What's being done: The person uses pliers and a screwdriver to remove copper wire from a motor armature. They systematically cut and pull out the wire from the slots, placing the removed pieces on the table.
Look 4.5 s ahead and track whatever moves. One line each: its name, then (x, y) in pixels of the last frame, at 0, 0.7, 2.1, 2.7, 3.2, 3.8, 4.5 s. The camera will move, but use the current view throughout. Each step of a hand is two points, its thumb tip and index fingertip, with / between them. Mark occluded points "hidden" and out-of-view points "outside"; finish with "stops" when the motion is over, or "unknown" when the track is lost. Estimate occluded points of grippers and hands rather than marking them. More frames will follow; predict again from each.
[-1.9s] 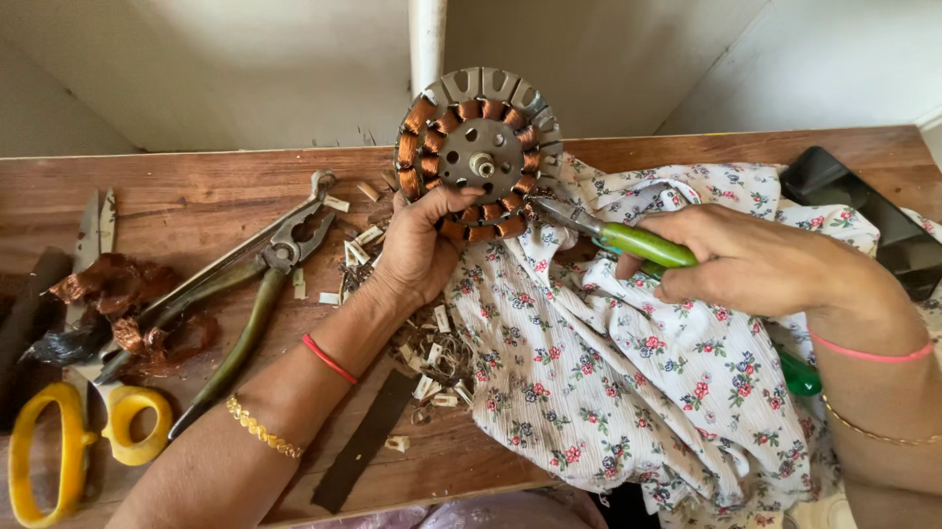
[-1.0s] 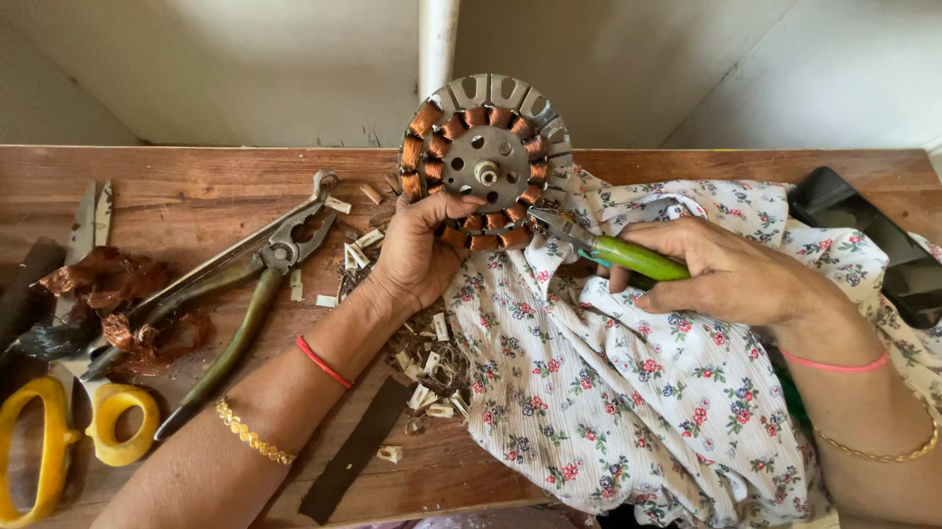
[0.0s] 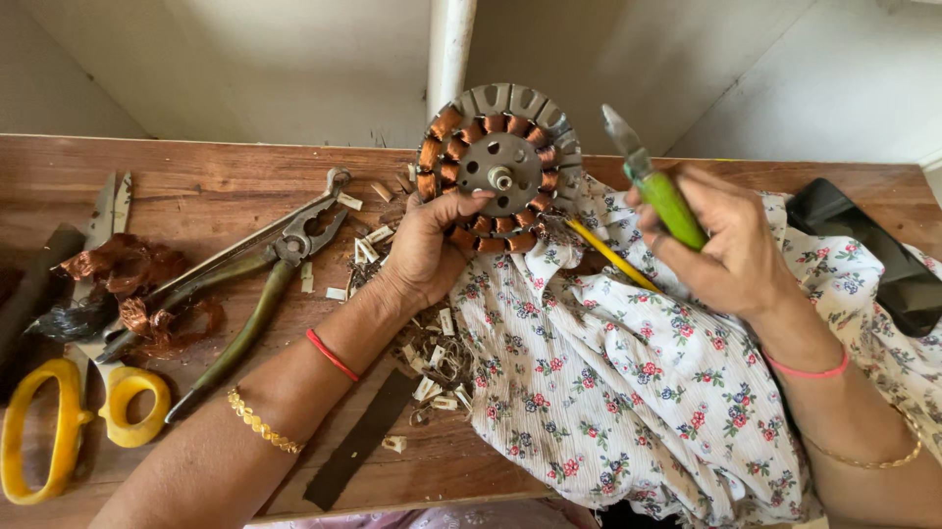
round motor armature with copper coils: (499, 169) (481, 164) (478, 162) (478, 162) (475, 164) stops
green-handled cutting pliers: (655, 191) (661, 180) (587, 299) stops
left hand: (483, 196)/(499, 170) (437, 161)/(490, 149) (428, 156)/(479, 151) (460, 186)/(491, 166) (457, 183)/(483, 164) (457, 178)/(485, 163) (444, 176)/(478, 152)
right hand: (654, 233)/(649, 220) (649, 237)/(634, 200) (599, 350)/(592, 334) (588, 344)/(584, 334) (576, 324)/(585, 289) (565, 316)/(583, 329) (559, 316)/(584, 328)

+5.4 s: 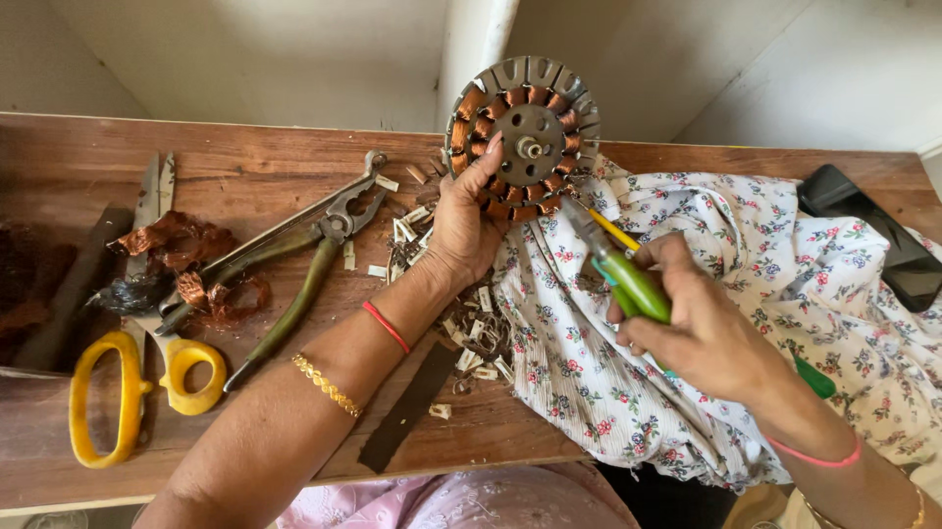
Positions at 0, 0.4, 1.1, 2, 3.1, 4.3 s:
green-handled cutting pliers: (620, 275) (622, 283) (621, 280) (615, 263) (616, 261) (651, 244)
left hand: (495, 148)/(511, 131) (494, 147)/(516, 132) (495, 148)/(515, 134) (510, 181)/(506, 167) (518, 177)/(496, 166) (509, 162)/(513, 142)
right hand: (628, 326)/(628, 281) (633, 326)/(613, 326) (630, 321)/(605, 316) (617, 303)/(610, 298) (584, 286)/(603, 289) (672, 276)/(629, 237)

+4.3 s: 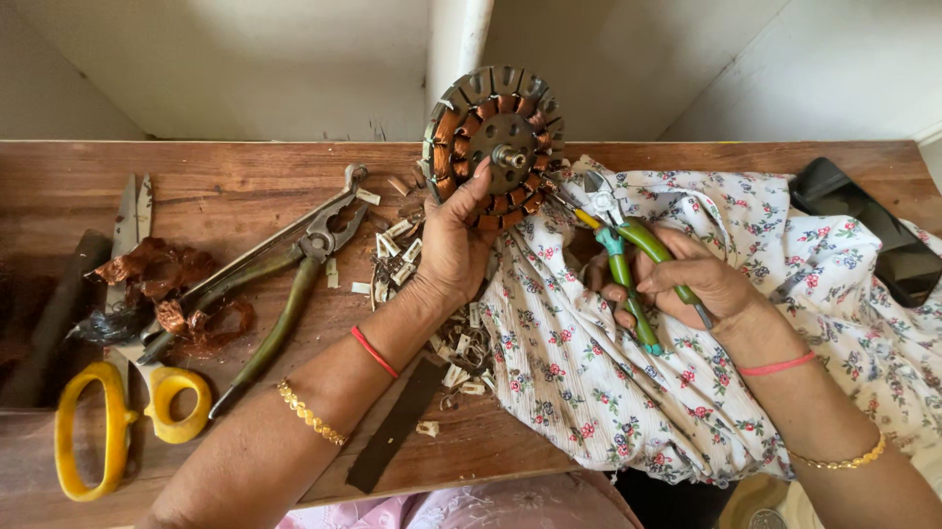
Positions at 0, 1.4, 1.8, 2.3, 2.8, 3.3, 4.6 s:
round motor armature with copper coils: (496, 148) (493, 151) (493, 151) (478, 145) (480, 148) (477, 141) (490, 142)
green-handled cutting pliers: (630, 253) (612, 269) (611, 269) (598, 264) (599, 253) (601, 253) (606, 265)
left hand: (485, 176)/(490, 153) (468, 162)/(484, 144) (468, 162)/(485, 141) (478, 178)/(489, 165) (494, 198)/(485, 168) (481, 190)/(493, 178) (478, 181)/(497, 177)
right hand: (651, 285)/(609, 246) (638, 313)/(605, 300) (636, 309)/(601, 297) (611, 311)/(587, 291) (619, 289)/(608, 276) (621, 296)/(602, 281) (641, 310)/(602, 279)

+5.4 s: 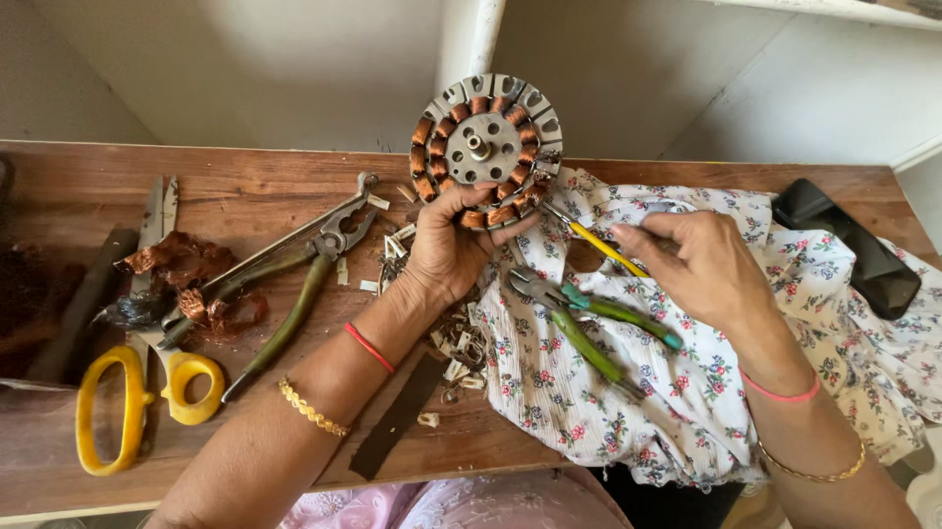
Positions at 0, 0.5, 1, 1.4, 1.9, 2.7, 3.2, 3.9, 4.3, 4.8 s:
round motor armature with copper coils: (486, 151) (464, 143) (466, 134) (464, 134) (466, 136) (466, 141) (464, 144) (469, 143) (474, 144) (461, 141)
long yellow screwdriver with green handle: (633, 267) (705, 253) (752, 235) (759, 210) (764, 197) (665, 235) (721, 263) (721, 232) (732, 258) (741, 246)
left hand: (481, 187)/(505, 177) (466, 178)/(481, 163) (468, 169)/(484, 153) (470, 171)/(486, 159) (474, 177)/(493, 164) (474, 192)/(484, 178) (478, 188)/(490, 172) (485, 188)/(493, 177) (492, 191)/(498, 172) (468, 181)/(482, 164)
right hand: (631, 243)/(655, 262) (676, 223)/(677, 209) (674, 218)/(670, 199) (678, 205)/(669, 186) (684, 203)/(666, 178) (617, 226)/(624, 227) (619, 229)/(627, 228) (616, 198)/(622, 194) (631, 219)/(629, 200) (680, 222)/(689, 217)

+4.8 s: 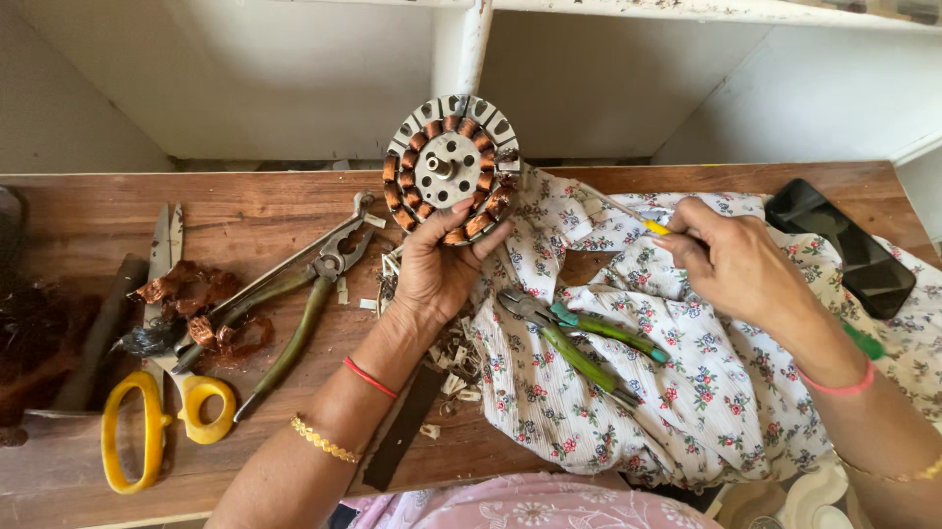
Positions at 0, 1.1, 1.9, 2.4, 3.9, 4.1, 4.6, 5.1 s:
round motor armature with copper coils: (452, 169) (458, 172) (468, 176) (469, 178) (480, 183) stops
green-handled cutting pliers: (578, 338) (593, 328) (586, 301) (589, 295) (598, 288) (599, 286) (601, 274) (602, 270)
long yellow screwdriver with green handle: (729, 267) (700, 285) stops
left hand: (460, 209)/(474, 190) (463, 214)/(478, 203) (473, 220)/(489, 207) (478, 222)/(491, 203) (491, 232)/(496, 211) (494, 230)/(497, 210) (494, 230)/(492, 208) (499, 230)/(492, 202)
right hand: (669, 243)/(678, 238) (599, 339)/(586, 334) (603, 350)/(569, 330) (611, 345)/(580, 308) (614, 324)/(621, 302) (610, 312)/(620, 277) (591, 303)/(601, 282) (585, 300)/(613, 297)

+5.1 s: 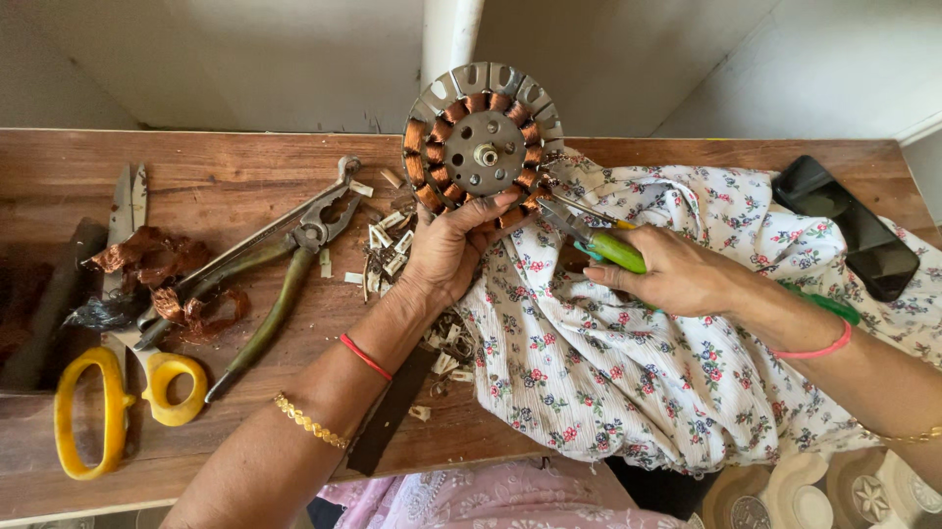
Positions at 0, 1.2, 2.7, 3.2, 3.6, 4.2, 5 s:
left hand: (501, 201)/(494, 171) (498, 205)/(482, 165) (500, 202)/(488, 171) (499, 202)/(489, 176) (497, 200)/(485, 176) (494, 192)/(469, 173) (480, 185)/(467, 161)
right hand: (589, 276)/(616, 274) (628, 307)/(623, 251) (604, 286)/(608, 271) (587, 269)/(597, 288) (579, 290)/(598, 290) (585, 279)/(601, 280) (615, 296)/(596, 253)

